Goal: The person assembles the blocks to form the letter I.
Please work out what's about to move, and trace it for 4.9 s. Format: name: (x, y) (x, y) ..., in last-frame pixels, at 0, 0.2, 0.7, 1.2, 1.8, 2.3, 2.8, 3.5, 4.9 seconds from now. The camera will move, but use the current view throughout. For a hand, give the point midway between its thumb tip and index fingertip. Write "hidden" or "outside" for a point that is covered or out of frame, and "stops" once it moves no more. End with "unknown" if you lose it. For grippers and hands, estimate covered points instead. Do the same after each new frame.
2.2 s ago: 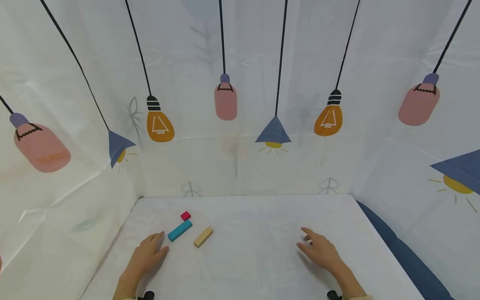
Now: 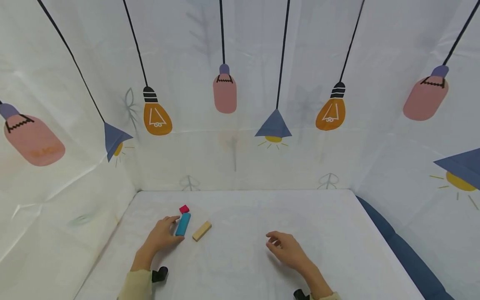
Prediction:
blue rectangular block: (183, 224) (184, 224) (184, 222) (183, 225) (182, 226) (181, 227) (188, 228) (207, 226) (237, 226)
left hand: (180, 231) (182, 229) (184, 227) (183, 229) (182, 230) (182, 230) (188, 230) (207, 229) (238, 228)
right hand: (267, 244) (263, 245) (255, 248) (250, 250) (237, 248) (233, 247) (229, 243) (236, 240) (259, 236)

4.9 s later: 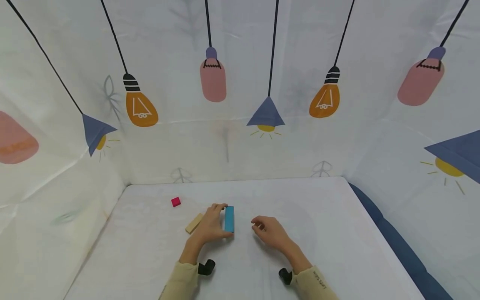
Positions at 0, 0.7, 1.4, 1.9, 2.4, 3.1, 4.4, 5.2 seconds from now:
blue rectangular block: (229, 219) (239, 220) (246, 220) (248, 219) (248, 217) stops
left hand: (231, 221) (241, 223) (248, 222) (249, 221) (249, 219) (251, 218) (251, 216) (220, 211)
right hand: (252, 229) (261, 229) (269, 229) (264, 226) (258, 222) (255, 218) (251, 214) (251, 215)

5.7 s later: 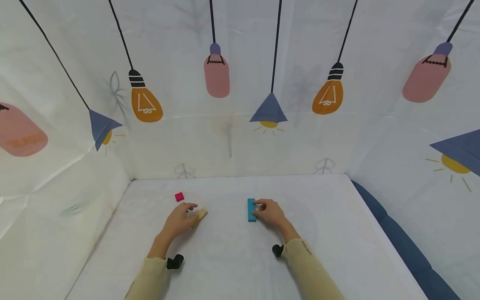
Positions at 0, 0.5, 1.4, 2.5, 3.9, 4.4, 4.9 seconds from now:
natural wood rectangular block: (199, 217) (199, 217) (201, 218) (207, 218) (233, 229) (238, 231) (245, 231)
left hand: (197, 213) (194, 221) (200, 222) (208, 222) (235, 233) (240, 235) (247, 235)

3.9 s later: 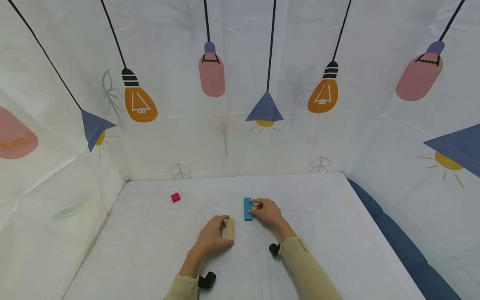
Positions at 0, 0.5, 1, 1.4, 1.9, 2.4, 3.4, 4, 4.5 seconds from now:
natural wood rectangular block: (229, 229) (235, 231) (242, 231) (246, 231) stops
left hand: (232, 233) (237, 235) (244, 234) (247, 234) (249, 234) stops

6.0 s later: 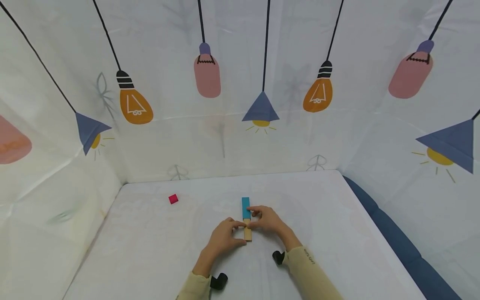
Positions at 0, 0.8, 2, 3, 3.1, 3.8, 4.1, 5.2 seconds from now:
small red cube: (173, 199) (173, 199) (173, 199) (173, 198) (173, 198) (182, 195) (190, 194) (226, 188)
left hand: (247, 238) (227, 225) (167, 207) (167, 202) (168, 202) (177, 199) (186, 197) (223, 191)

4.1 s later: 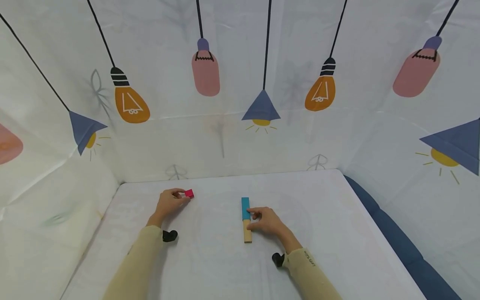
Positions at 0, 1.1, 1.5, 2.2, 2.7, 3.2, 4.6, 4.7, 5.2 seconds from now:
small red cube: (189, 194) (225, 188) (233, 187) (242, 188) (244, 189) stops
left hand: (185, 197) (223, 191) (230, 190) (240, 191) stops

